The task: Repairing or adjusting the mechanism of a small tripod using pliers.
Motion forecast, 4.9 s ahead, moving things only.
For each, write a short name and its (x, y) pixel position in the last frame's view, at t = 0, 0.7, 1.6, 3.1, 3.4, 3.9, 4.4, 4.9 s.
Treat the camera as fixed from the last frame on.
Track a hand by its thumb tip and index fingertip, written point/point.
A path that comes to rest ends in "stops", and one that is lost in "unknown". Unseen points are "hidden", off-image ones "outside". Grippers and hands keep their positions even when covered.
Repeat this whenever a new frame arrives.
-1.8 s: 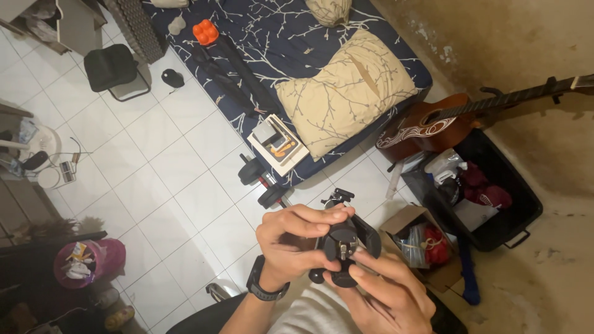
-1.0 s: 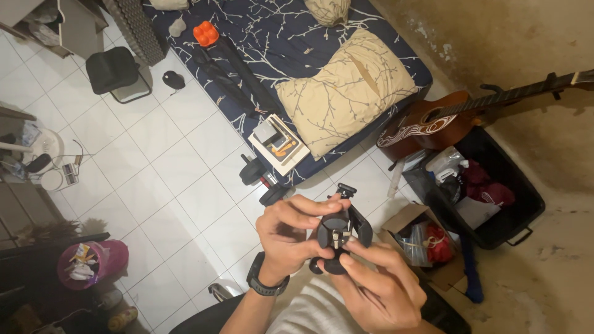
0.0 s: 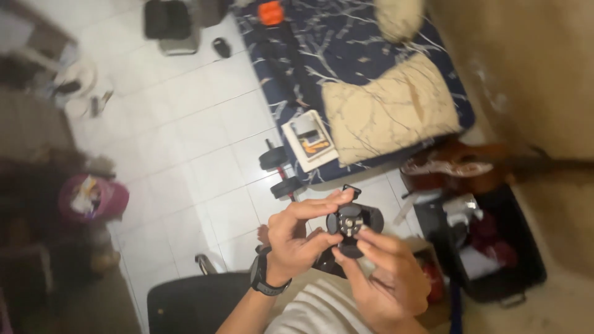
small black folding tripod: (350, 225) (32, 260) outside outside outside outside outside outside
teal-handled pliers: hidden hidden hidden hidden (1, 92) (1, 92) outside outside
left hand: (343, 232)/(331, 208) outside outside outside outside outside outside outside
right hand: (338, 249)/(364, 241) (71, 250)/(47, 227) outside outside outside (2, 95)/outside outside outside

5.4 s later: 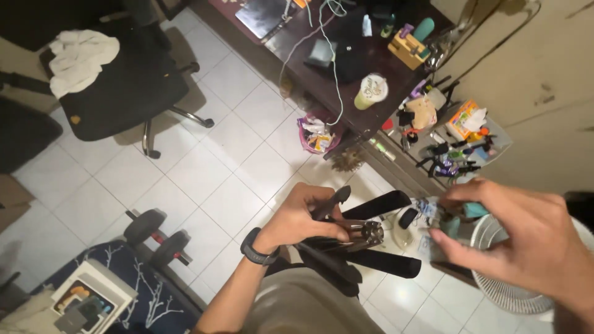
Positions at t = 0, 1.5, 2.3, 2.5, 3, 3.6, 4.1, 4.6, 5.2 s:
small black folding tripod: (348, 237) (269, 221) (266, 221) (266, 219) (264, 217) (263, 216) (247, 219) (224, 217) (219, 212)
teal-handled pliers: (464, 215) (312, 194) (304, 196) (302, 195) (300, 192) (379, 189) (400, 205) (357, 185) (328, 177)
left hand: (345, 237)/(336, 224) (276, 227)/(256, 216) (273, 226)/(260, 215) (274, 225)/(260, 213) (270, 221)/(260, 209) (261, 222)/(235, 211) (231, 224)/(218, 215) (234, 229)/(207, 222) (217, 227)/(207, 218)
right hand: (436, 234)/(452, 192) (309, 214)/(340, 206) (297, 216)/(320, 206) (295, 216)/(325, 206) (295, 214)/(334, 206) (379, 210)/(378, 168) (404, 223)/(407, 189) (360, 223)/(329, 158) (348, 210)/(357, 154)

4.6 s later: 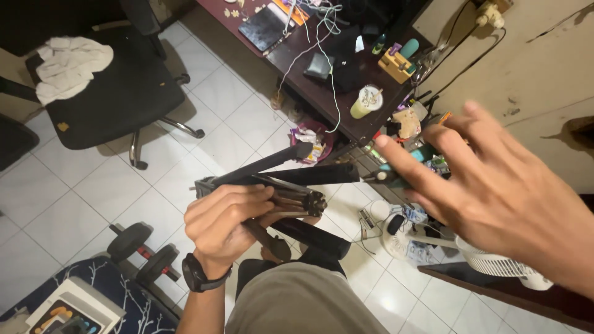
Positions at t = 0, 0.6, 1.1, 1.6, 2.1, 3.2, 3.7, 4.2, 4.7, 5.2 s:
small black folding tripod: (278, 197) (271, 194) (274, 193) (276, 191) (292, 178) (357, 110) (363, 73) (332, 51) (272, 48) (262, 70)
teal-handled pliers: (401, 163) (368, 161) (356, 160) (358, 165) (491, 110) (384, 95) stops
left hand: (288, 209)/(264, 201) (267, 209)/(264, 198) (265, 211)/(270, 195) (277, 202)/(272, 193) (291, 184)/(274, 180) (353, 110)/(343, 112) (353, 76)/(329, 54) (315, 60)/(309, 18) (277, 85)/outside (274, 95)/(263, 53)
right hand: (407, 195)/(386, 136) (393, 186)/(404, 135) (403, 170)/(411, 149) (388, 166)/(391, 137) (494, 116)/(489, 99) (422, 67)/(420, 69) (385, 111)/(372, 30) (307, 81)/(325, 27) (261, 72)/(271, 19) (259, 79)/(255, 35)

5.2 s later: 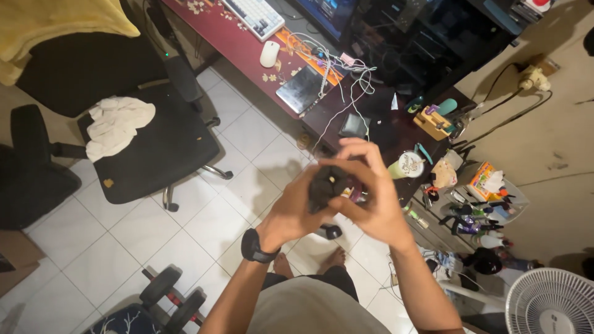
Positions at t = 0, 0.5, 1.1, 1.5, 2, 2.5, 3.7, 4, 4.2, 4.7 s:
small black folding tripod: (329, 188) (336, 216) (327, 221) (323, 200) (322, 205) (326, 196) (315, 208) (297, 183) (313, 190) (306, 194)
left hand: (337, 206)/(326, 163) (317, 228)/(339, 200) (320, 234)/(333, 214) (318, 203)/(326, 180) (319, 225)/(335, 189) (319, 206)/(330, 184) (337, 216)/(325, 206) (325, 183)/(312, 186) (333, 202)/(331, 166) (256, 136)/(266, 149)
right hand: (330, 205)/(328, 164) (345, 251)/(316, 202) (327, 252)/(313, 203) (318, 223)/(340, 191) (324, 229)/(336, 197) (334, 211)/(349, 186) (312, 229)/(326, 173) (316, 217)/(326, 179) (307, 226)/(307, 198) (355, 208)/(346, 173)

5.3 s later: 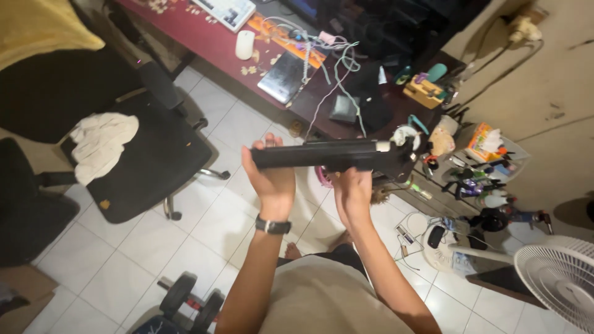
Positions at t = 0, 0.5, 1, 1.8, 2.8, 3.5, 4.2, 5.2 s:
small black folding tripod: (332, 155) (369, 154) (339, 176) (298, 172) (291, 154) (276, 168) (277, 170) (267, 143)
left hand: (240, 150)/(257, 154) (309, 178)/(320, 154) (341, 184)/(338, 147) (268, 143)/(282, 151) (247, 151)/(280, 139) (227, 166)/(270, 151) (229, 174)/(270, 160) (211, 131)/(236, 101)
right hand: (346, 175)/(352, 149) (404, 138)/(358, 127) (345, 153)/(322, 166) (342, 206)/(345, 193) (316, 167)/(337, 146) (318, 179)/(325, 162) (319, 168)/(321, 159) (347, 184)/(345, 184)

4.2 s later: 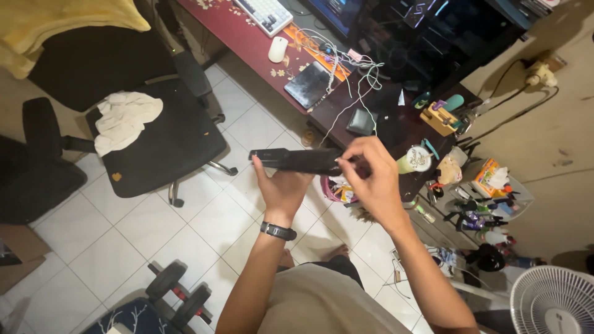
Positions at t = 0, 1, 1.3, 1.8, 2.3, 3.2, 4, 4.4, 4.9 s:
small black folding tripod: (299, 161) (296, 132) (330, 147) (377, 145) (401, 136) (446, 100) (422, 97) (477, 90) (449, 130)
left hand: (252, 159)/(292, 153) (251, 111)/(275, 91) (282, 110)/(314, 112) (355, 108)/(365, 123) (352, 117)/(387, 118) (470, 89)/(454, 77) (437, 62)/(422, 46) (462, 54)/(447, 31) (442, 119)/(426, 91)
right hand: (341, 162)/(344, 154) (363, 184)/(361, 184) (382, 191)/(382, 166) (416, 195)/(413, 178) (456, 152)/(456, 145) (433, 172)/(435, 163) (429, 170)/(435, 163) (456, 161)/(459, 143) (458, 104)/(455, 82)

